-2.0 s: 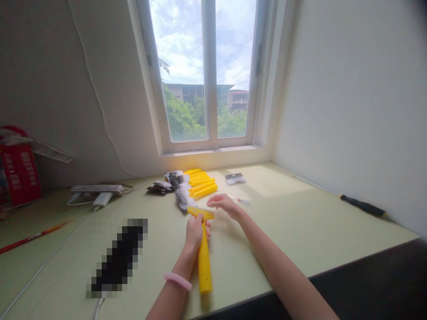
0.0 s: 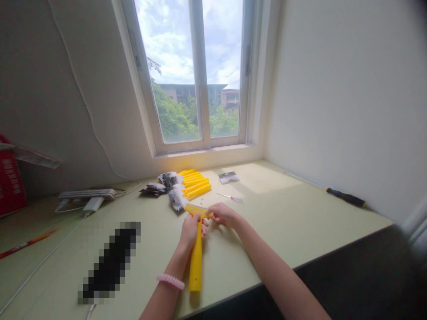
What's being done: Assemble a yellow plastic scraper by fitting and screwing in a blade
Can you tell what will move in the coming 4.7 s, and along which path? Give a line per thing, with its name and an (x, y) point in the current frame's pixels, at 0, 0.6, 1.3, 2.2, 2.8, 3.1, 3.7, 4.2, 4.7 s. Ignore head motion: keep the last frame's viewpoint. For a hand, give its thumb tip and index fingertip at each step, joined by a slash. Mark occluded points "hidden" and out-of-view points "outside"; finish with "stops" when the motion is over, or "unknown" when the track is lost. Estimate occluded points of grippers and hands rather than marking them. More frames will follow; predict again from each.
yellow plastic scraper: (197, 244) (197, 243) (198, 243) (200, 220) (190, 218) (184, 218) (181, 221) (191, 228) (191, 229)
thin metal scraper blade: (196, 207) (198, 207) (198, 207) (201, 202) (189, 192) (183, 187) (181, 192) (202, 198) (202, 197)
tiny metal screw: (201, 203) (201, 203) (201, 203) (201, 203) (201, 203) (201, 203) (201, 204) (215, 202) (209, 203)
left hand: (202, 211)/(205, 216) (195, 210)/(192, 209) (202, 230)/(206, 212) (199, 224)/(208, 205) unknown
right hand: (207, 214)/(209, 216) (209, 213)/(210, 215) (209, 213)/(210, 215) (211, 208)/(211, 207) (209, 206)/(206, 205) (203, 203)/(202, 203) (202, 203)/(201, 205) (215, 201)/(216, 201) (209, 204)/(209, 205)

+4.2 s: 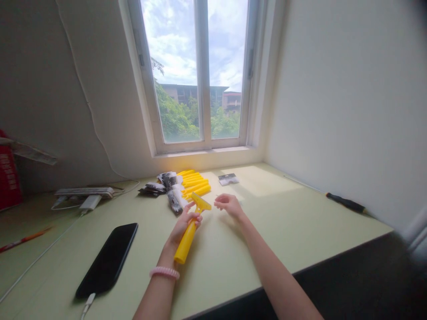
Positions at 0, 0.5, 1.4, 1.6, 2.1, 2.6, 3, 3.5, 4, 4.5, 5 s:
small clear-handled screwdriver: (232, 200) (232, 200) (231, 200) (231, 203) (226, 197) (225, 202) stops
right hand: (215, 203)/(216, 203) (209, 206)/(209, 206) (229, 202)/(227, 199) (233, 202)/(232, 203) (226, 197)/(229, 199) (226, 196)/(226, 203) (225, 197)/(224, 203) (226, 197)/(225, 200) (226, 197)/(226, 202) (221, 201)/(230, 208) (227, 197)/(226, 201)

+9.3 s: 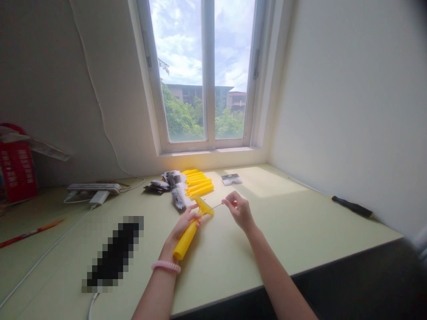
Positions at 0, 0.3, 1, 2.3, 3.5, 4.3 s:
small clear-handled screwdriver: (225, 203) (225, 203) (227, 198) (234, 206) stops
right hand: (224, 199)/(227, 203) (224, 199)/(228, 203) (230, 195)/(230, 196) (209, 198)/(209, 202) (203, 202)/(203, 201) (224, 197)/(222, 197)

